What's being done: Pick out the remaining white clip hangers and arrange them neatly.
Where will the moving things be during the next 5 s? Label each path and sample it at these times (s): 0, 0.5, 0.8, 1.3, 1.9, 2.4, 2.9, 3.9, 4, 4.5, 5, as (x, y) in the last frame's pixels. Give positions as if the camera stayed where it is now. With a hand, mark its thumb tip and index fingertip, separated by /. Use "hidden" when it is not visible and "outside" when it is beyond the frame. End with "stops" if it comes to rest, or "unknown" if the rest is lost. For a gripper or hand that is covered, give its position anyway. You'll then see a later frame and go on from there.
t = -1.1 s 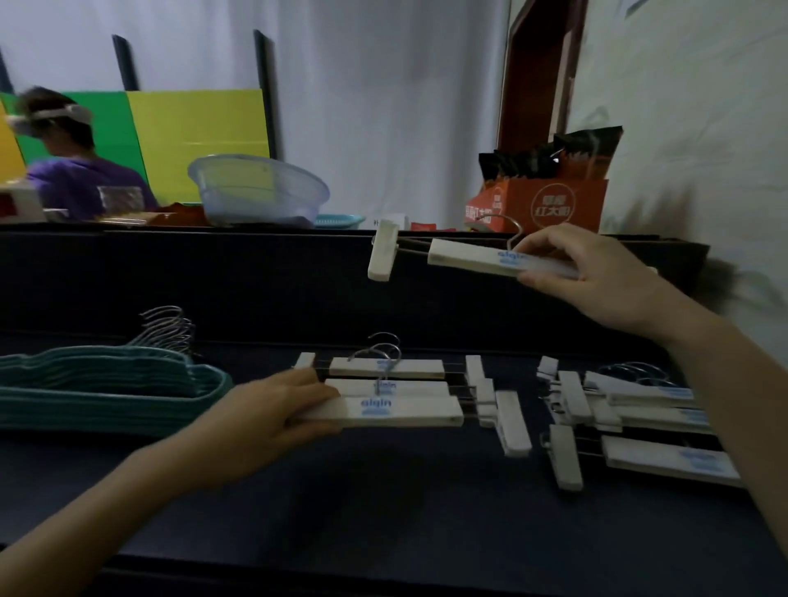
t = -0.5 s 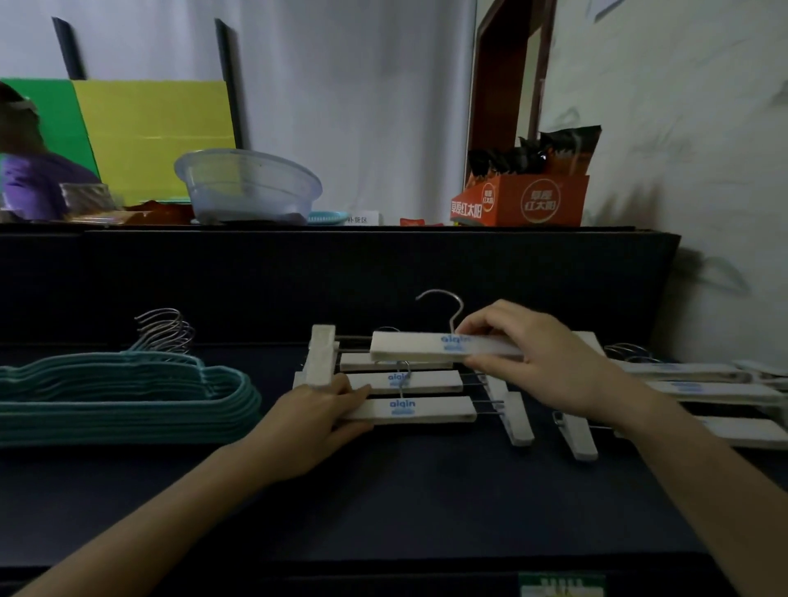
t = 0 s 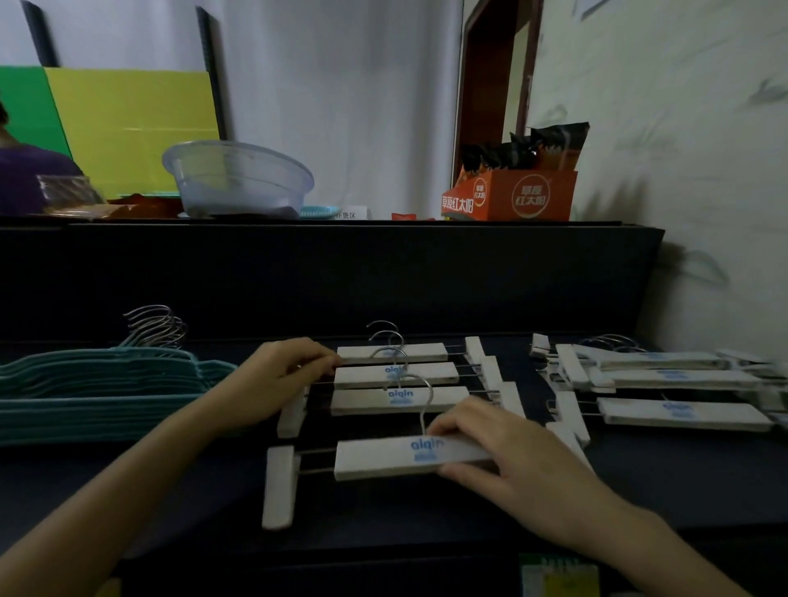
white clip hanger: (425, 453) (400, 434) (408, 434) stops
white clip hanger: (659, 359) (659, 359) (659, 359) (654, 358) (731, 264) (768, 260) (760, 259) (552, 289) (545, 300) (556, 315) (615, 310)
white clip hanger: hidden hidden hidden hidden (636, 360) (636, 350) (599, 300) (434, 454) (422, 482) (410, 483) (410, 466)
left hand: (334, 360)/(349, 363) (351, 353)/(361, 353) (422, 349)/(430, 352) (583, 325)/(579, 323) (580, 331)/(578, 324) (608, 352)/(603, 343) (583, 308)/(572, 288) (411, 477)/(410, 431) (398, 504)/(405, 450) (383, 520)/(394, 449) (455, 457)/(439, 408)
right hand: (427, 463)/(414, 430) (402, 436)/(393, 402) (505, 379)/(489, 363) (655, 359)/(641, 351) (721, 269)/(716, 261) (760, 268)/(745, 259) (744, 266)/(742, 259) (545, 294)/(546, 280) (539, 305)/(539, 289) (552, 318)/(558, 305) (611, 313)/(615, 301)

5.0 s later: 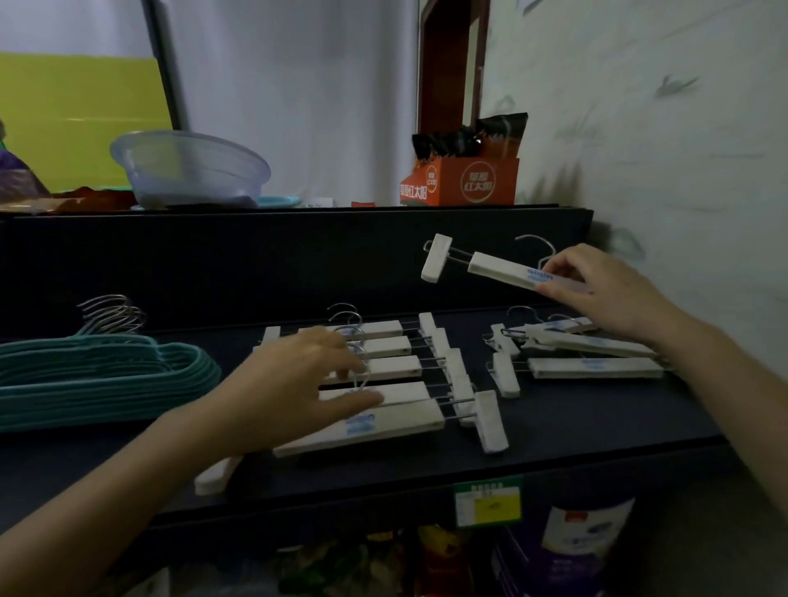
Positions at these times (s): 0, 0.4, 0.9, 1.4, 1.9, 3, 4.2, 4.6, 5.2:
white clip hanger: (537, 277) (601, 262) (579, 281) (528, 318) (615, 304) stops
white clip hanger: (554, 326) (554, 326) (572, 338) (601, 361) (595, 357) (582, 330) (552, 328) stops
white clip hanger: (591, 343) (591, 343) (599, 360) (640, 394) (633, 383) (648, 377) (634, 318) (575, 331) (559, 347)
white clip hanger: (595, 367) (595, 367) (599, 388) (637, 425) (628, 417) (630, 413) (631, 416) (634, 420) (625, 412)
left hand: (390, 400)/(384, 369) (611, 368)/(568, 315) (617, 389)/(595, 332) (646, 421)/(639, 350) (651, 418)/(622, 350) (563, 342)/(555, 325) (629, 414)/(596, 372) (648, 424)/(623, 399) (639, 421)/(611, 396)
right hand: (535, 280)/(540, 270) (595, 265)/(596, 255) (572, 285)/(568, 277) (527, 319)/(519, 315) (714, 433)/(626, 365) (648, 382)/(630, 364) (629, 327)/(619, 317) (573, 337)/(559, 325) (552, 352)/(539, 343)

